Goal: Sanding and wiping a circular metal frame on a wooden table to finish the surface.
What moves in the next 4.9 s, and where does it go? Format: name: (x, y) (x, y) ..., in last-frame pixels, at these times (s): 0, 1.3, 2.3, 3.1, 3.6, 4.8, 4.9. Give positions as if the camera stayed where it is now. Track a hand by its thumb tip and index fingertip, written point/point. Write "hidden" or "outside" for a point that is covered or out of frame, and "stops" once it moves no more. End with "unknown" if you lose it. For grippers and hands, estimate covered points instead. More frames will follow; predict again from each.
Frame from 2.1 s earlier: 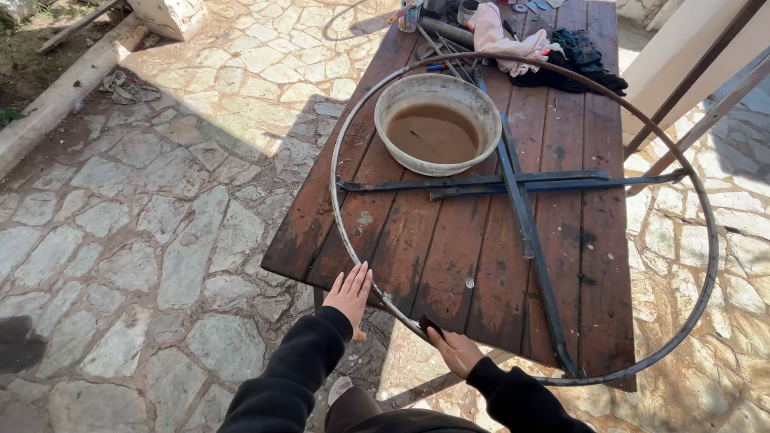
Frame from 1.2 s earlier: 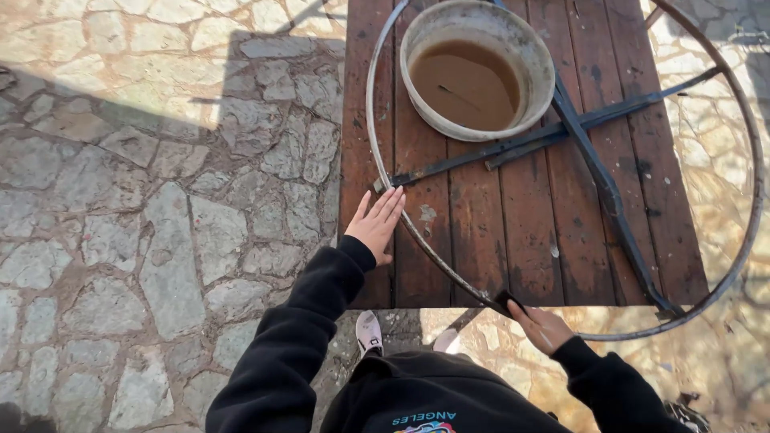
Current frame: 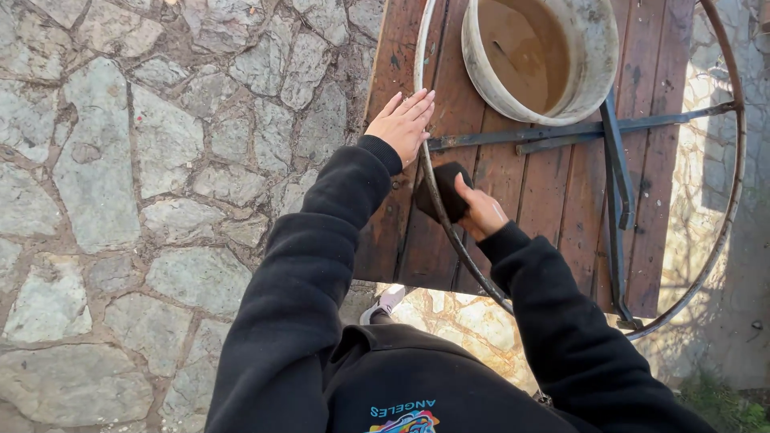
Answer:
black sandpaper sheet: (440, 192) (505, 292) (497, 287) (559, 284) (504, 297) (487, 271) (477, 259)
right hand: (446, 168)/(444, 185) (504, 295)/(530, 320) (501, 291)/(500, 316) (572, 304)/(582, 293) (495, 313)/(503, 306) (475, 277)/(485, 306) (470, 265)/(474, 296)

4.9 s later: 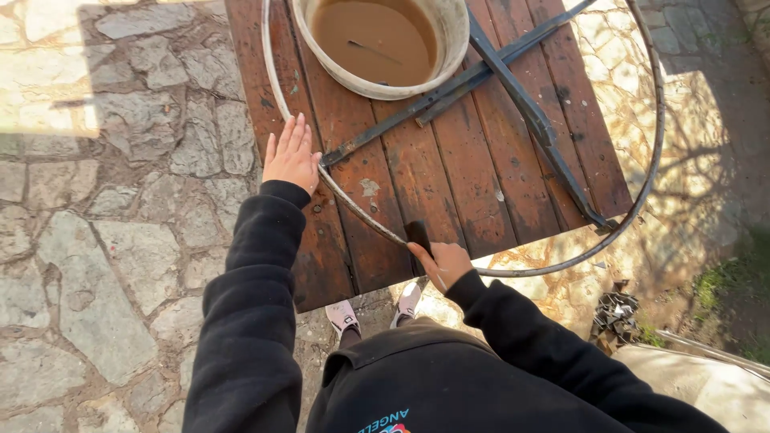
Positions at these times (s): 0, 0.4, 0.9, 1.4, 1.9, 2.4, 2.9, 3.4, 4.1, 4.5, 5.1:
black sandpaper sheet: (417, 237) (430, 241) (446, 245) (458, 248) (463, 247) (453, 246) (482, 250) (453, 243) (458, 246) (460, 248) (471, 246)
left hand: (320, 153)/(308, 126) (320, 153)/(307, 127) (332, 158)/(309, 129) (336, 161)/(305, 124) (419, 258)/(411, 241) (418, 260)/(403, 242) (413, 260)/(400, 243) stops
right hand: (412, 245)/(433, 270) (428, 252)/(449, 276) (441, 257)/(464, 282) (457, 255)/(477, 280) (466, 257)/(486, 283) (454, 255)/(473, 278) (484, 260)/(502, 282) (458, 249)/(473, 275) (458, 255)/(461, 265) (470, 256)/(483, 276) (476, 254)/(490, 274)

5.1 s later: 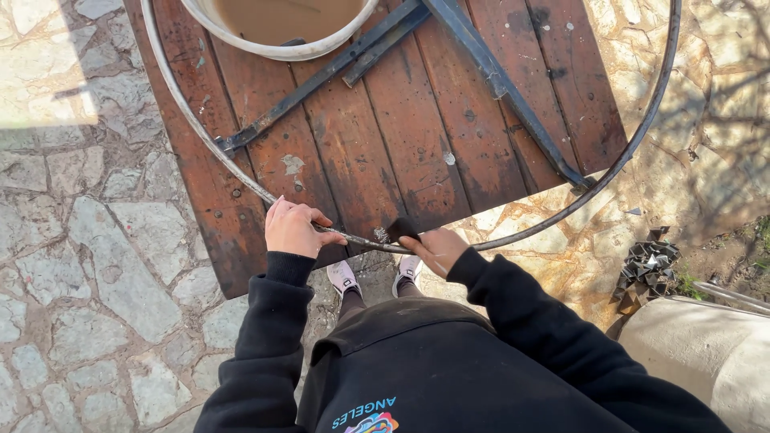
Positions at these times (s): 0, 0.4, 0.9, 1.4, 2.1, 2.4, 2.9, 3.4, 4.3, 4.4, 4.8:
black sandpaper sheet: (402, 230) (399, 237) (434, 235) (442, 245) (460, 233) (471, 235) (460, 241) (488, 232) (474, 231) (493, 231) (504, 237)
right hand: (402, 240)/(427, 258) (403, 253)/(425, 268) (435, 246)/(462, 263) (449, 254)/(471, 266) (465, 242)/(491, 258) (478, 244)/(504, 261) (468, 254)/(492, 264) (496, 246)/(511, 255) (480, 238)/(505, 257) (504, 236)/(527, 259) (511, 249)/(533, 261)

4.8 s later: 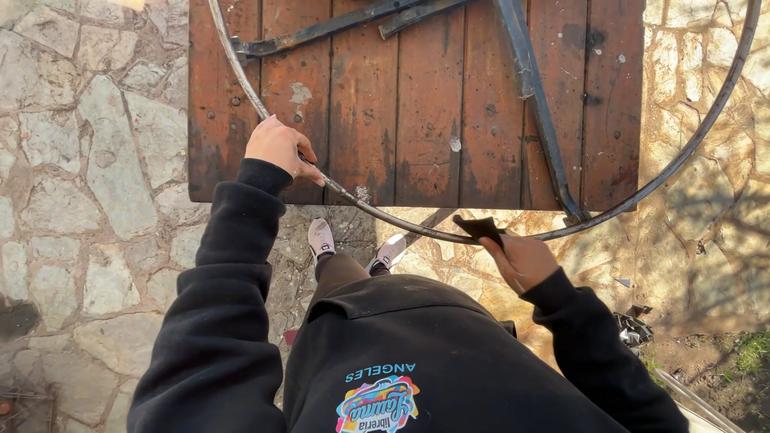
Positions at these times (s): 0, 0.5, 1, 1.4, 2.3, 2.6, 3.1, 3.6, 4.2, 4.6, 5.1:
black sandpaper sheet: (479, 229) (544, 212) (508, 222) (484, 226) (392, 199) (379, 193) (372, 198) (350, 182) (356, 188) (342, 172) (319, 141)
left hand: (323, 181)/(314, 160) (323, 181)/(313, 159) (322, 183)/(314, 161) (325, 183)/(317, 162) (328, 184)/(318, 162) (328, 185)/(318, 162) (327, 186)/(317, 165) (328, 182)/(318, 152) (299, 164)/(270, 114) (279, 147)/(280, 117) (263, 141)/(264, 97)
right hand: (481, 240)/(499, 262) (543, 221)/(560, 240) (510, 233)/(530, 262) (487, 240)/(509, 269) (390, 212)/(413, 240) (377, 201)/(400, 229) (372, 212)/(396, 241) (349, 197)/(371, 222) (354, 202)/(376, 227) (342, 177)/(362, 206) (315, 145)/(333, 173)

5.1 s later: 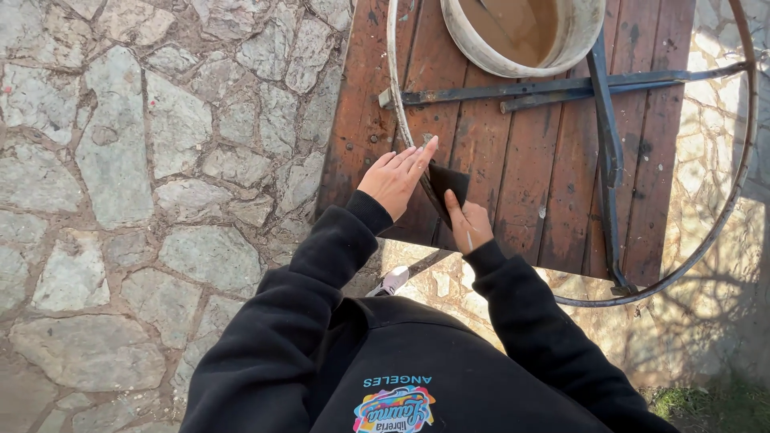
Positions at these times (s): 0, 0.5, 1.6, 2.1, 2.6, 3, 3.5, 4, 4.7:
black sandpaper sheet: (448, 189) (456, 199) (474, 221) (556, 276) (503, 255) (595, 284) (612, 283) (612, 284) (605, 284)
right hand: (450, 193)/(447, 218) (459, 207)/(455, 234) (460, 227)/(463, 254) (556, 284)/(557, 305) (504, 264)/(498, 277) (595, 289)/(595, 305) (611, 290)/(614, 300) (612, 294)/(617, 293) (607, 295)/(613, 289)

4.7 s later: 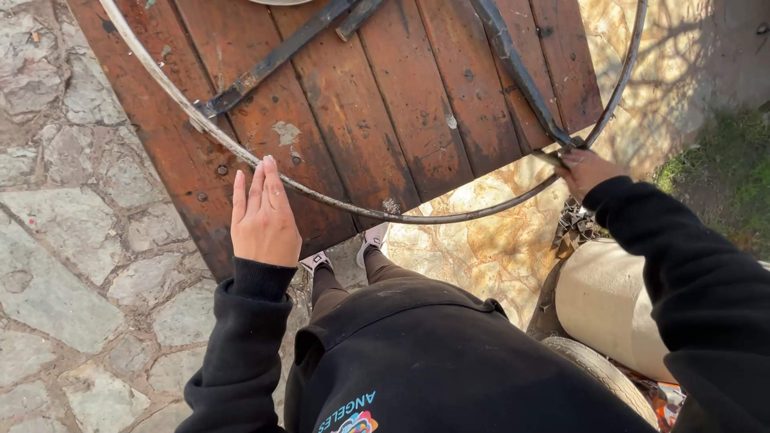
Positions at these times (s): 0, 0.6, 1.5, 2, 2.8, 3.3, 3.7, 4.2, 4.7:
black sandpaper sheet: (549, 159) (463, 201) (291, 140) (245, 118) (539, 190) (494, 207) (487, 207) (543, 178) (535, 184)
left hand: (273, 205)/(269, 162) (268, 214)/(265, 168) (213, 329)/(182, 304) (229, 318)/(201, 288) (381, 246)/(383, 207) (377, 251)/(382, 209) (387, 242)/(386, 204) (369, 236)/(366, 201) (365, 238)/(362, 203)
right hand: (554, 171)/(559, 158) (461, 215)/(475, 224) (274, 141)/(314, 142) (231, 133)/(266, 141) (534, 204)/(541, 189) (499, 224)/(497, 214) (483, 227)/(484, 205) (545, 194)/(544, 176) (541, 200)/(538, 178)

